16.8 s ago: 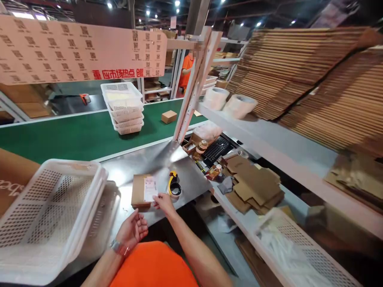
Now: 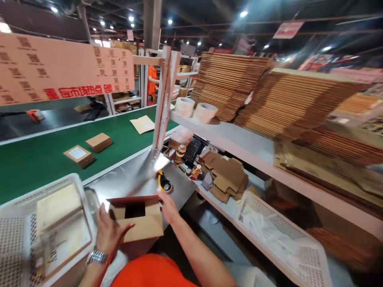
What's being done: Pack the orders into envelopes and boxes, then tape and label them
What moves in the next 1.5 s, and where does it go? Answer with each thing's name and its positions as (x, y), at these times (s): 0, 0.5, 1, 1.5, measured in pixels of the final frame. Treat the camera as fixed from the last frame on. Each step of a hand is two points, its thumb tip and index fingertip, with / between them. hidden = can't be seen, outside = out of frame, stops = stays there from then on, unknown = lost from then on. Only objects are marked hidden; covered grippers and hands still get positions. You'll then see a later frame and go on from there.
yellow tape dispenser: (164, 183) (161, 181) (155, 191) (146, 205)
left hand: (131, 219)/(102, 203) (120, 213)/(117, 214) (126, 203)/(125, 206) (123, 196)/(124, 207)
right hand: (158, 193)/(153, 197) (159, 189)/(160, 181) unknown

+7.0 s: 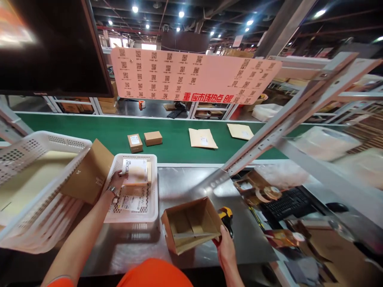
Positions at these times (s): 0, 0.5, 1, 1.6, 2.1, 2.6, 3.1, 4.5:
larger brown cardboard carton: hidden hidden (192, 225) (191, 235) (186, 227) (189, 228) (192, 229) (190, 241)
stack of cream product boxes: hidden hidden hidden (203, 220) (193, 224) (191, 227) (187, 236) (187, 236)
small white tube: hidden hidden hidden (116, 205) (116, 205) (116, 205) (116, 205) (195, 224)

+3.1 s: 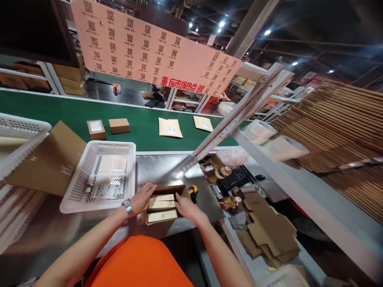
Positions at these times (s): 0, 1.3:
larger brown cardboard carton: (166, 205) (165, 214)
small white tube: (89, 185) (169, 197)
left hand: (147, 201)/(158, 186) (160, 198)/(161, 191)
right hand: (174, 203)/(171, 197) (188, 209)/(182, 196)

